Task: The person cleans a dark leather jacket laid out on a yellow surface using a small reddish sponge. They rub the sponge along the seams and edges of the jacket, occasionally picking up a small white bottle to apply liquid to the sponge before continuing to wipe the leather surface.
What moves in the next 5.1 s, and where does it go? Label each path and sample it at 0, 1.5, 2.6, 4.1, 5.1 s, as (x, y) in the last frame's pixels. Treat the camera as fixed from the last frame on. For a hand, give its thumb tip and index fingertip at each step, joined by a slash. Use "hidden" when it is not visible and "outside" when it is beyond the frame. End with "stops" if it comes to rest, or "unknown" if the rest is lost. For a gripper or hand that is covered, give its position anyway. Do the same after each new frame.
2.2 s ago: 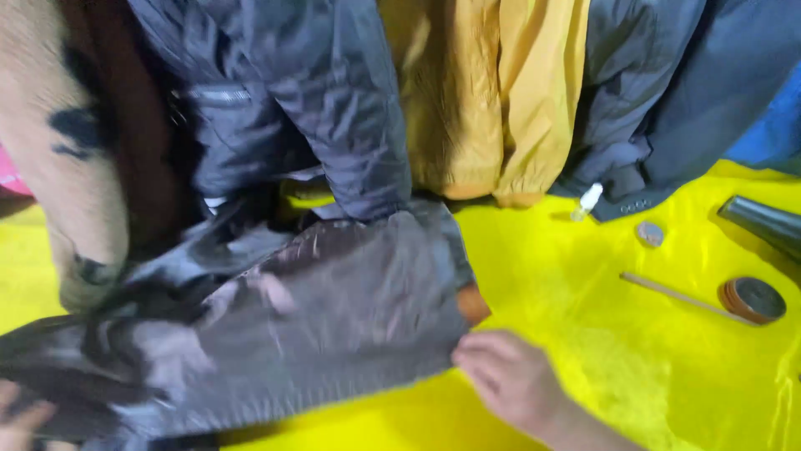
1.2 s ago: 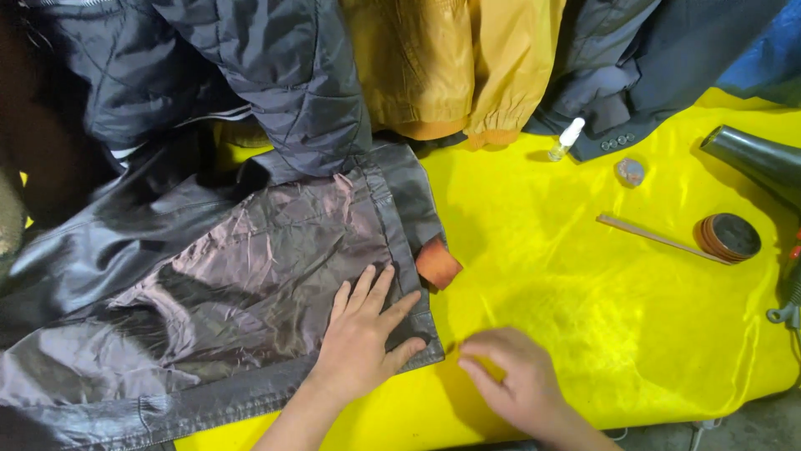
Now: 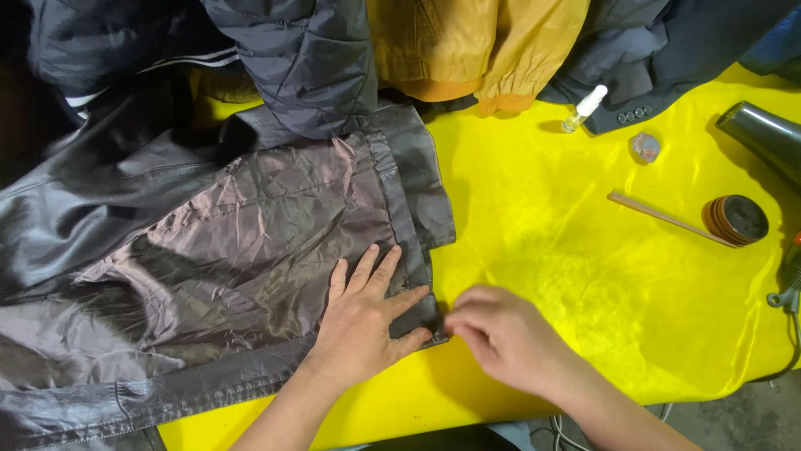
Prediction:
small reddish sponge: (449, 323) (440, 317) (450, 323) (451, 293) (428, 319)
left hand: (428, 334)/(427, 288) (430, 331)/(427, 287) (429, 329)/(426, 288) (416, 312)/(423, 302) (421, 308)/(431, 289)
right hand: (454, 321)/(447, 328) (448, 327)/(436, 311) (453, 340)/(437, 326) (455, 304)/(445, 280) (447, 324)/(433, 310)

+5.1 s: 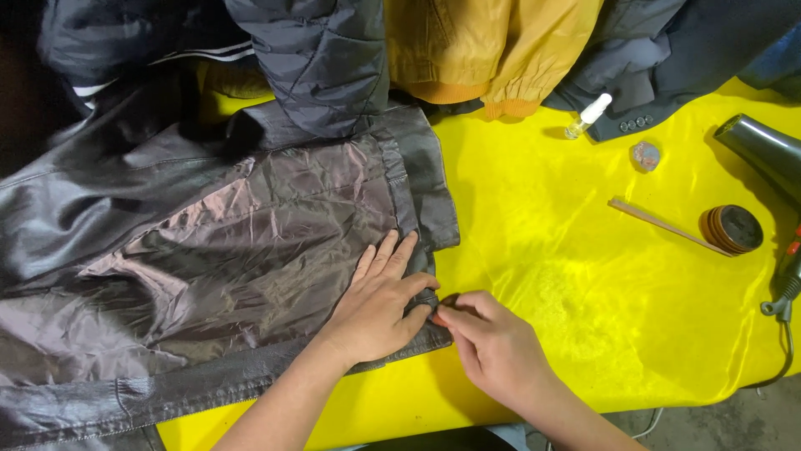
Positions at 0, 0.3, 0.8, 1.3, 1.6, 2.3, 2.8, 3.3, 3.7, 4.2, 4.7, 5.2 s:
small reddish sponge: (441, 318) (452, 327) (480, 295) (491, 279) stops
small white-capped spray bottle: (589, 115) (589, 115) (589, 115) (590, 116) (585, 129) (509, 271) (469, 329) (494, 294) (487, 296) (482, 297) (491, 302) (484, 313)
right hand: (452, 325)/(438, 310) (457, 331)/(443, 317) (484, 299)/(477, 264) (574, 125)/(601, 114) (568, 139)/(579, 128) (518, 275)/(465, 242) (478, 337)/(440, 320) (493, 307)/(471, 276) (485, 308)/(464, 273) (480, 309)/(463, 264) (481, 304)/(465, 267) (472, 320)/(463, 284)

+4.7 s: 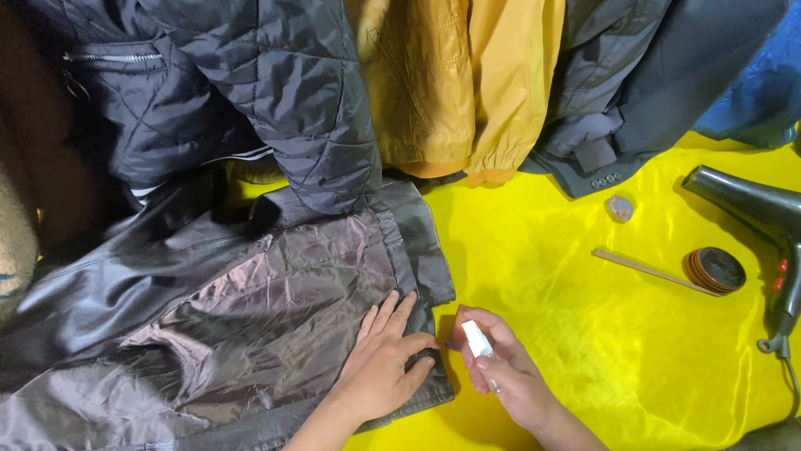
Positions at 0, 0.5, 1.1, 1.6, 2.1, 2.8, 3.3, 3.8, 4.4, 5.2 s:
small white-capped spray bottle: (482, 352) (479, 363) (484, 359) (475, 369) (475, 367) (481, 373) (482, 375) (481, 382) (481, 384) (492, 400)
left hand: (430, 359)/(439, 348) (426, 359)/(435, 354) (424, 362)/(428, 360) (425, 360)/(438, 354) (426, 358)/(440, 346) (425, 355)/(435, 345) stops
right hand: (475, 355)/(460, 320) (471, 372)/(460, 337) (470, 373)/(461, 342) (472, 377)/(451, 344) (472, 372)/(454, 343) (479, 371)/(462, 351) (481, 375)/(463, 354) (477, 379)/(461, 361) (477, 378)/(461, 362) (489, 394)/(469, 378)

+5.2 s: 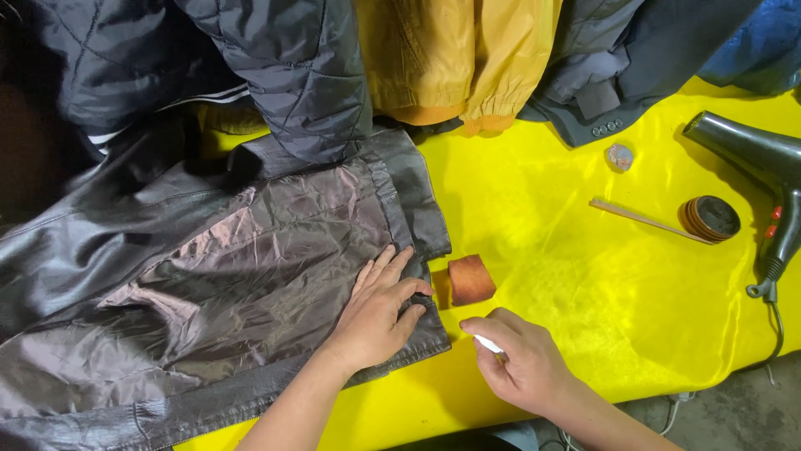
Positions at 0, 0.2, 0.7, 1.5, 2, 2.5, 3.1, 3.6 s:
small reddish sponge: (471, 279) (471, 279) (471, 279) (471, 279) (471, 279) (456, 302) (444, 336) (442, 327)
small white-capped spray bottle: (492, 347) (485, 356) (491, 345) (544, 133) (543, 137) stops
left hand: (420, 308)/(429, 300) (419, 307)/(429, 299) (420, 308)/(429, 299) (420, 310)/(426, 304) (420, 309)/(426, 302) (420, 317)/(426, 306) (421, 339)/(431, 305) (420, 339)/(430, 306)
right hand: (485, 343)/(466, 328) (476, 351)/(458, 337) (479, 350)/(476, 314) (526, 142)/(540, 131) (530, 154)/(557, 131) (444, 312)/(441, 282) (451, 341)/(442, 330) (447, 332)/(439, 322)

